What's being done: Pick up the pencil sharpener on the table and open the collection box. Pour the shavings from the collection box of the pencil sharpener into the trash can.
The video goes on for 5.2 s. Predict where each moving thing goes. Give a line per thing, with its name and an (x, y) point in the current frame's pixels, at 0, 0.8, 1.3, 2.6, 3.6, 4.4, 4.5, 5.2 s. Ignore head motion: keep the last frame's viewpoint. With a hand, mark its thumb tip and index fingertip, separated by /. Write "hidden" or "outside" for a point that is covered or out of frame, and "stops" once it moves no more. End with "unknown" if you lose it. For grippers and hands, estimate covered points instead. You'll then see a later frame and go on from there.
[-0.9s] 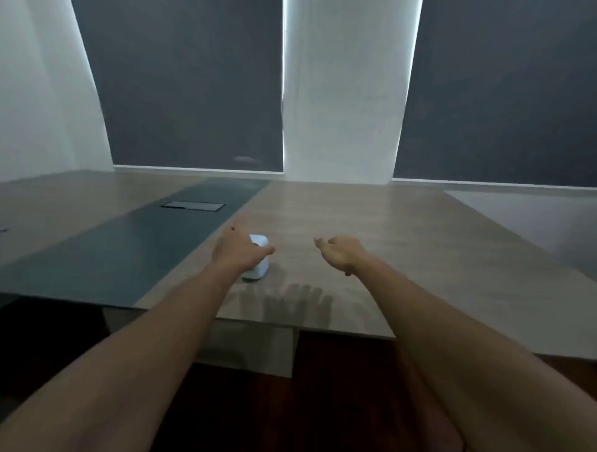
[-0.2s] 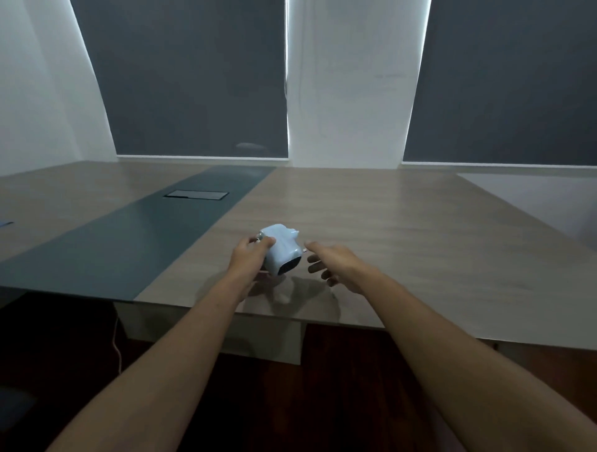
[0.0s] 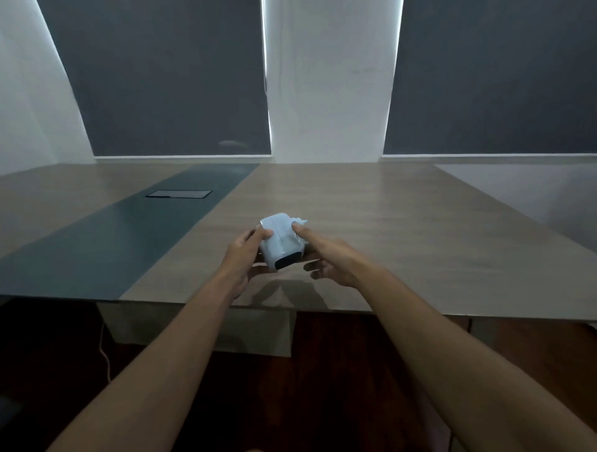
light blue pencil sharpener: (282, 241) (380, 257) (389, 264) hidden hidden hidden hidden (391, 269)
translucent shavings collection box: hidden (412, 267) (475, 285) outside outside outside outside outside
left hand: (271, 233)/(273, 231) (374, 258)/(368, 230) (392, 275)/(380, 241) outside outside outside outside (570, 374)/(560, 369)
right hand: (292, 227)/(291, 253) (412, 260)/(408, 257) (489, 295)/(490, 276) outside outside outside outside outside

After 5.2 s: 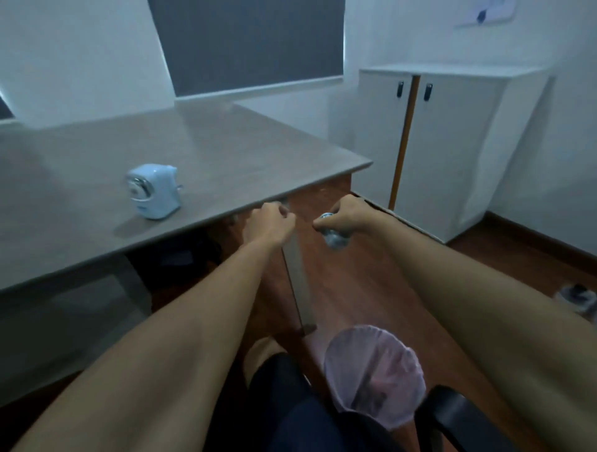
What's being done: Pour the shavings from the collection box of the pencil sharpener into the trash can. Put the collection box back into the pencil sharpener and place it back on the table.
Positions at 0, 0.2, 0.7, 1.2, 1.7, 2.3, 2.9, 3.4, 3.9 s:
light blue pencil sharpener: (155, 191) (155, 191) (151, 187) (149, 186) (87, 180) outside outside outside outside
translucent shavings collection box: (333, 233) (286, 199) (198, 170) (186, 168) (129, 163) (35, 180) hidden hidden hidden
left hand: (290, 214)/(290, 214) (235, 177)/(231, 174) (148, 165)/(114, 149) (146, 168)/(120, 164) (56, 155)/(60, 165) outside outside outside outside
right hand: (310, 225)/(328, 232) (269, 187)/(287, 198) (189, 156)/(201, 157) (181, 151)/(194, 159) (118, 141)/(140, 149) (18, 160)/(54, 161) outside outside outside/(18, 212)

